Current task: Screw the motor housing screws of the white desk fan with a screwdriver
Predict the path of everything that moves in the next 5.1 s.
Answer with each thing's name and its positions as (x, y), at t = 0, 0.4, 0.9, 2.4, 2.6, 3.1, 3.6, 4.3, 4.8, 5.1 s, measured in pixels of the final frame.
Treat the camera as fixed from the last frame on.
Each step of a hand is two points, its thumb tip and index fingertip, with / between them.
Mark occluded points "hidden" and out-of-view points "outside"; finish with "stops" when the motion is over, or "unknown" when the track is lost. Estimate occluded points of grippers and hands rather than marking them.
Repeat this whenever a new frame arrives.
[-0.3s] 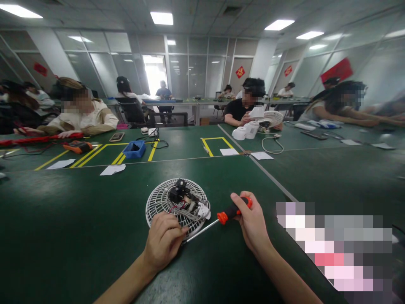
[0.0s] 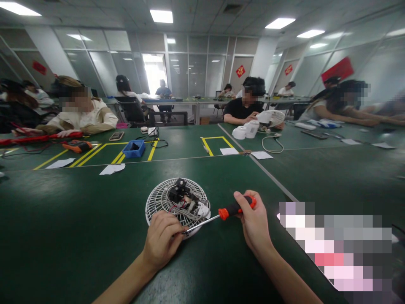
left hand: (182, 227)/(183, 230) (184, 228)/(185, 227) (182, 228)/(183, 228) (184, 230)/(184, 229) (184, 230)/(184, 229) (185, 232)/(184, 230) (184, 239)/(186, 230) (183, 230)/(186, 228) (182, 230)/(184, 228) (174, 226)/(178, 225)

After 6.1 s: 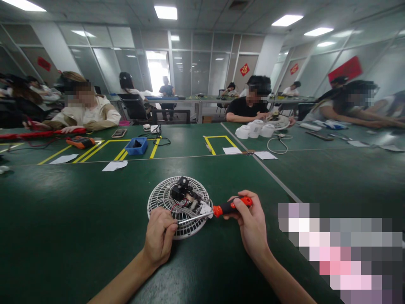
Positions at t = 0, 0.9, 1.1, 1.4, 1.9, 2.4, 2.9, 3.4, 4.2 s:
orange and black screwdriver: (218, 211) (215, 211) (214, 211) (215, 223) (220, 229) (220, 227) (222, 223) stops
left hand: (173, 224)/(177, 227) (169, 222)/(174, 225) (168, 221)/(173, 225) (168, 219)/(173, 222) (172, 222)/(177, 227) (172, 223)/(178, 225) (173, 222)/(180, 220) (173, 221)/(179, 217) (173, 220)/(179, 216)
right hand: (234, 196)/(239, 194) (233, 202)/(236, 196) (230, 204)/(233, 199) (233, 226)/(232, 218) (236, 229)/(236, 224) (234, 223)/(237, 221) (227, 216)/(239, 219) stops

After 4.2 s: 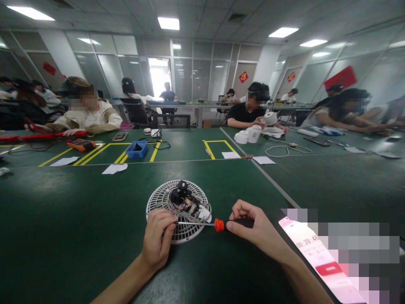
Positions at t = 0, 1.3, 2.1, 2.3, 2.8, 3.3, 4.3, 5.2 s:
orange and black screwdriver: (219, 225) (218, 226) (216, 230) (217, 228) (223, 214) (229, 204) (224, 221) (223, 223)
white fan grille with black motor: (178, 210) (178, 210) (178, 210) (178, 210) (179, 211) (178, 211) (166, 224) (168, 223)
left hand: (171, 224)/(177, 220) (168, 224)/(175, 222) (167, 225)/(174, 223) (168, 227)/(173, 219) (174, 222)/(163, 194) (183, 199)/(176, 185) (171, 212)/(159, 199) (176, 211)/(162, 198)
right hand: (225, 222)/(237, 221) (224, 222)/(233, 222) (220, 221)/(229, 226) (222, 217)/(231, 225) (231, 204)/(235, 215) (238, 198)/(241, 209) (227, 211)/(236, 219) (224, 223)/(233, 223)

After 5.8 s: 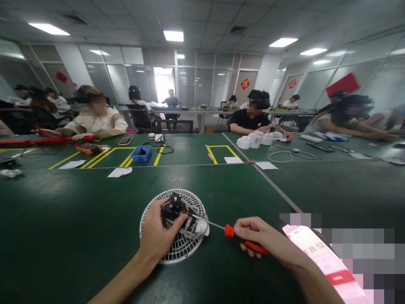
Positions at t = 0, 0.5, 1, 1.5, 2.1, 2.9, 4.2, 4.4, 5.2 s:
right hand: (230, 227)/(234, 238) (229, 237)/(233, 235) (229, 241)/(234, 233) (230, 243)/(236, 232) (230, 240)/(235, 233) (231, 225)/(234, 241) (235, 237)/(236, 230) (234, 228)/(235, 231) (233, 223)/(233, 229)

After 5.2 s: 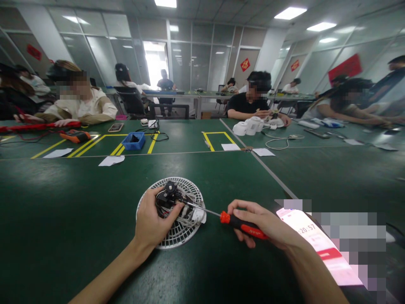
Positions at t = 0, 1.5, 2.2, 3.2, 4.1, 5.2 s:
right hand: (230, 209)/(230, 215) (229, 208)/(229, 215) (228, 214)/(230, 210) (231, 217)/(230, 203) (232, 199)/(224, 203) (231, 206)/(227, 205)

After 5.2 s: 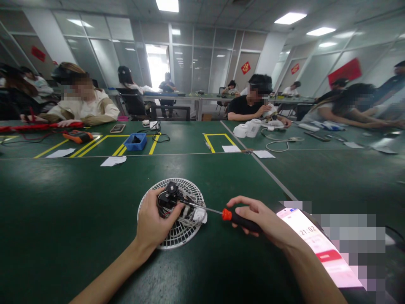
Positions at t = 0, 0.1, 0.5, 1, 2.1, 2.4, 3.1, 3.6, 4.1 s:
right hand: (231, 207)/(227, 206) (233, 210)/(230, 204) (232, 203)/(225, 209) (232, 215)/(230, 206) (230, 202)/(226, 211) (230, 208)/(230, 207) (229, 204)/(226, 211) (230, 208)/(229, 207) (232, 208)/(231, 205)

